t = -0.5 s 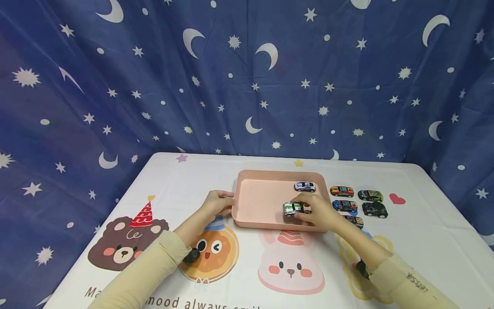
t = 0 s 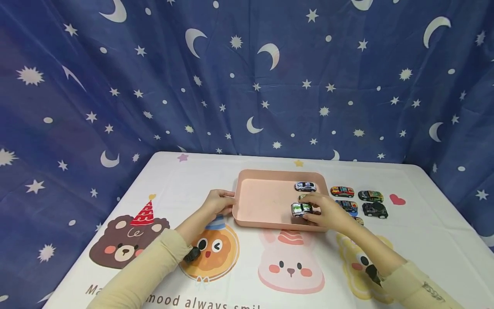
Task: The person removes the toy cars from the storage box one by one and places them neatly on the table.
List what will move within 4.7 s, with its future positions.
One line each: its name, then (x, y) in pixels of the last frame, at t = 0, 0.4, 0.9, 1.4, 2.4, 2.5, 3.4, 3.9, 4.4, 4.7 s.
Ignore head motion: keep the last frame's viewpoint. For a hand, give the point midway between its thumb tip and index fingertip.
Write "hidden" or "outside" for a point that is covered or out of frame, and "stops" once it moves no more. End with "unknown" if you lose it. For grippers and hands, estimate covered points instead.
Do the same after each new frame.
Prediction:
white and green toy car: (303, 209) (314, 210) (333, 212) (357, 213) (378, 224) stops
right hand: (301, 208) (312, 210) (331, 212) (356, 214) (379, 225) (378, 226) (381, 223) (365, 208) (347, 197) (340, 192)

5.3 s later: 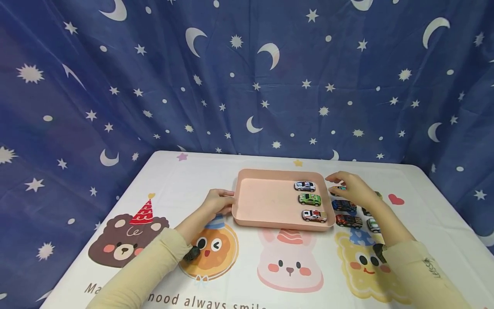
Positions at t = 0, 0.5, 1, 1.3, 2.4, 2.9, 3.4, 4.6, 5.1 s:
white and blue toy car: (305, 185) (305, 185) (305, 185) (305, 185) (304, 186) (303, 182) (310, 180) (371, 186) (395, 198)
right hand: (327, 184) (317, 180) (306, 182) (305, 183) (305, 186) (304, 183) (313, 181) (373, 188) (399, 200)

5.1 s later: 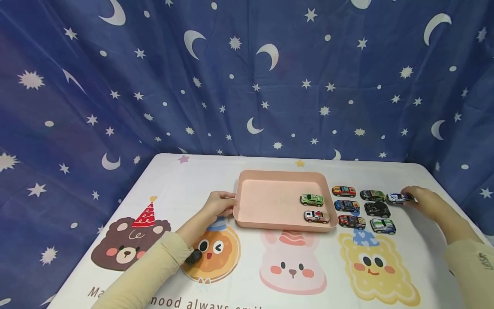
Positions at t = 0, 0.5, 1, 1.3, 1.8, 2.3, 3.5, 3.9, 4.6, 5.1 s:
lime green toy car: (312, 199) (312, 199) (312, 199) (312, 199) (312, 199) (312, 199) (310, 198) (309, 196) (313, 194) (329, 196)
right hand: (403, 199) (403, 198) (378, 185) (356, 182) (328, 187) (310, 193) (311, 199) (310, 197) (315, 194) (331, 197)

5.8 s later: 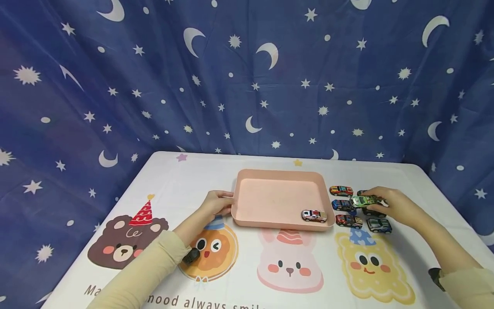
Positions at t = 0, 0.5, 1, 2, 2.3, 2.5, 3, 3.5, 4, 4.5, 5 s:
lime green toy car: (364, 201) (386, 206) (401, 214) stops
right hand: (364, 201) (388, 207) (404, 215) (405, 215) (406, 214) (401, 210) (375, 202) (345, 202) (325, 206) (316, 211) (314, 214)

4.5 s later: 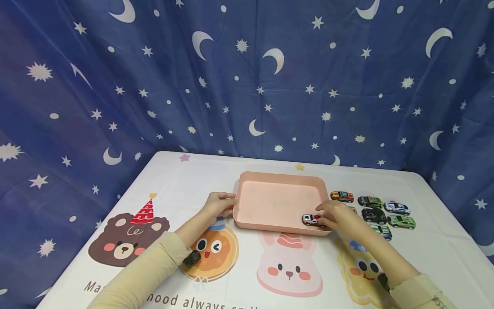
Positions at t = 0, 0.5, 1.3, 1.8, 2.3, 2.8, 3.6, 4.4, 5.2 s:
white and red toy car: (313, 220) (313, 219) (311, 221) (311, 220) (325, 214) (353, 219) (401, 233) (411, 241) hidden
right hand: (317, 215) (315, 218) (312, 220) (311, 220) (328, 215) (354, 221) (402, 237) (414, 243) unknown

